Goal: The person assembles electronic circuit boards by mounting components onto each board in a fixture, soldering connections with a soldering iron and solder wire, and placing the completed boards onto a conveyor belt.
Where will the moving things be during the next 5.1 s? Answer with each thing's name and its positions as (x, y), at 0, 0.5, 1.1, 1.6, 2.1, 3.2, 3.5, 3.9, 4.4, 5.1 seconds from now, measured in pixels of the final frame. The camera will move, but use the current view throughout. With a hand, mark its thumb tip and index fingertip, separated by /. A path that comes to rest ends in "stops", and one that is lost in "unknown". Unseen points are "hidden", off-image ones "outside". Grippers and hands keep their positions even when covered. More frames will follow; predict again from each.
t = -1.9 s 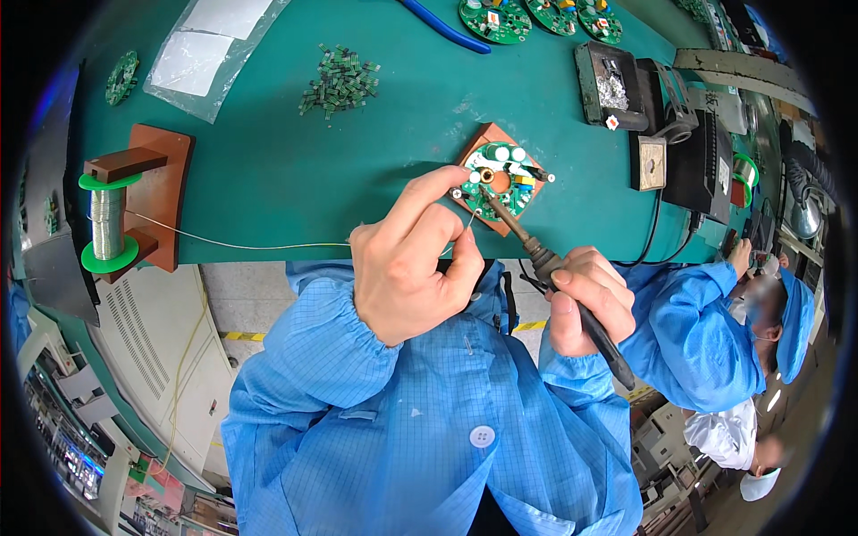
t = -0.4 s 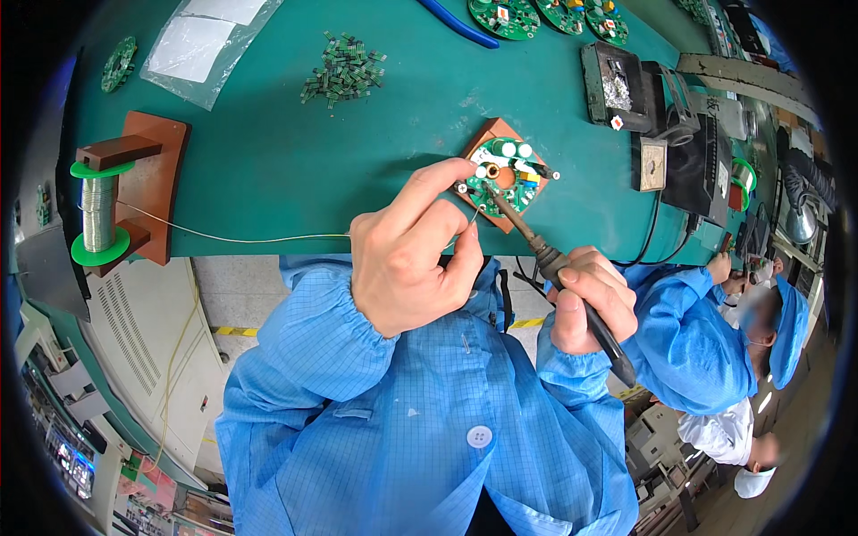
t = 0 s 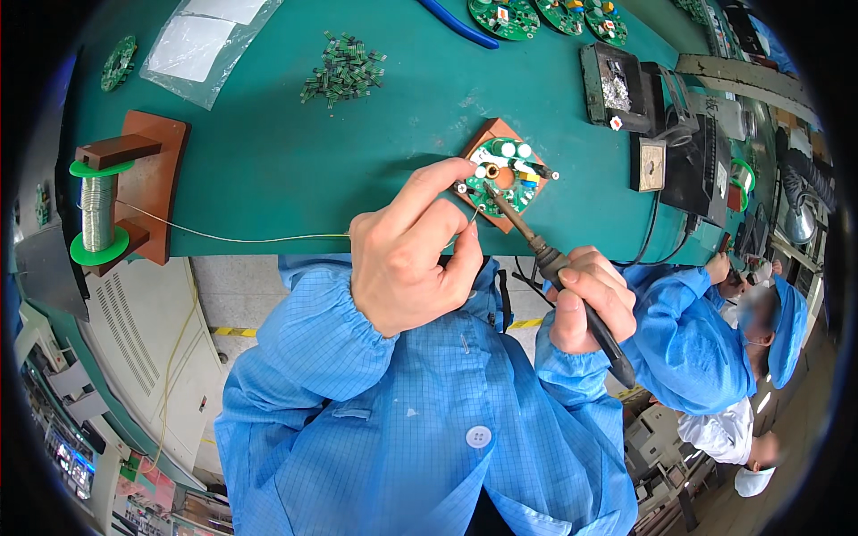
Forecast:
soldering iron: (551, 261) (552, 261) (558, 264) (628, 221) (548, 260) (558, 265) (554, 261) (554, 259) (620, 244) (555, 253)
right hand: (568, 294)/(569, 266) (567, 293)/(572, 264) (578, 299)/(583, 270) (605, 255)/(623, 225) (558, 295)/(564, 275) (571, 304)/(574, 279) (561, 294)/(566, 274) (569, 289)/(572, 269) (612, 289)/(625, 252) (568, 293)/(570, 269)

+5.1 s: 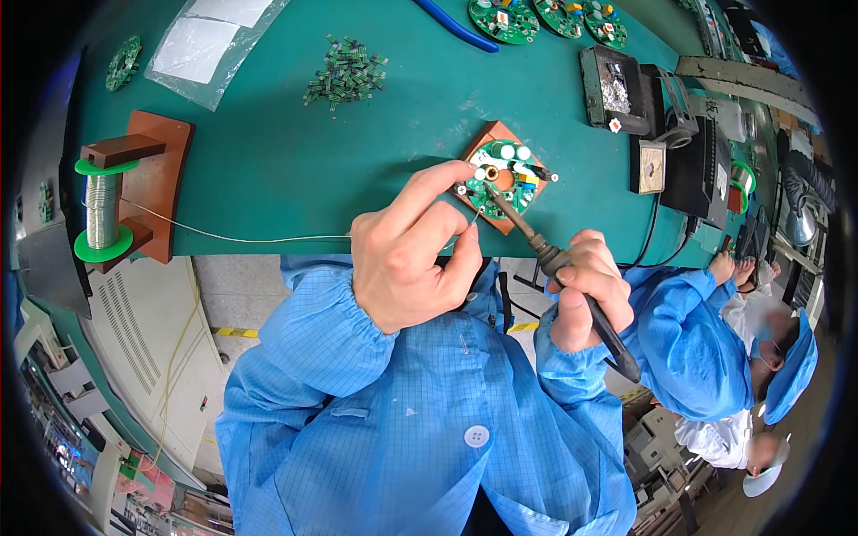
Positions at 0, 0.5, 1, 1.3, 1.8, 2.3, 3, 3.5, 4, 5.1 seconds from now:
soldering iron: (554, 259) (555, 263) (574, 268) (687, 202) (667, 159) (671, 154) stops
round green circuit board: (503, 180) (503, 180) (503, 180) (503, 180) (503, 180) (503, 180) (504, 173) (530, 184) (587, 308) (509, 237)
solder wire: (295, 239) (293, 241) (296, 236) (277, 234) (301, 228) (317, 209) stops
round green circuit board: (123, 63) (123, 63) (123, 63) (123, 63) (123, 63) (123, 63) (123, 63) (123, 63) (123, 63) (89, 58)
left hand: (463, 227)/(451, 236) (464, 228)/(452, 237) (469, 224)/(456, 235) (462, 214)/(450, 224) (486, 232)/(485, 208) (421, 188)/(406, 147) (461, 226)/(462, 183) (496, 262)/(491, 212) (539, 319)/(607, 347) (99, 85)/(100, 49)
right hand: (567, 298)/(570, 273) (567, 293)/(567, 275) (591, 304)/(588, 281) (691, 225)/(691, 215) (670, 162)/(666, 144) (572, 172)/(581, 151) (533, 162)/(534, 136) (565, 174)/(567, 146) (583, 315)/(645, 289) (521, 272)/(539, 231)

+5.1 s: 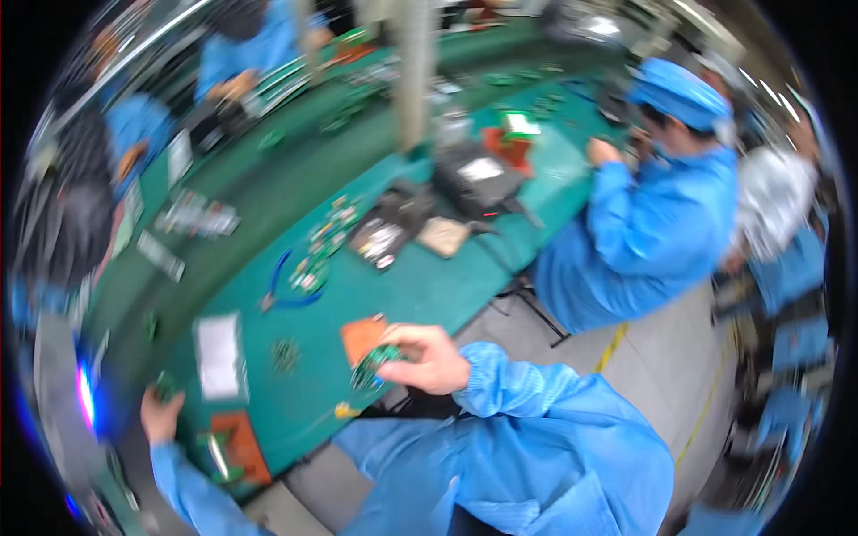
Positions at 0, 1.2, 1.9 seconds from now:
round green circuit board: (375, 367) (749, 271) (744, 269)
left hand: (180, 402)/(164, 383) (456, 430)/(426, 375) (465, 438)/(433, 380)
right hand: (385, 376)/(372, 356) (752, 270)/(745, 267) (749, 267)/(741, 268)

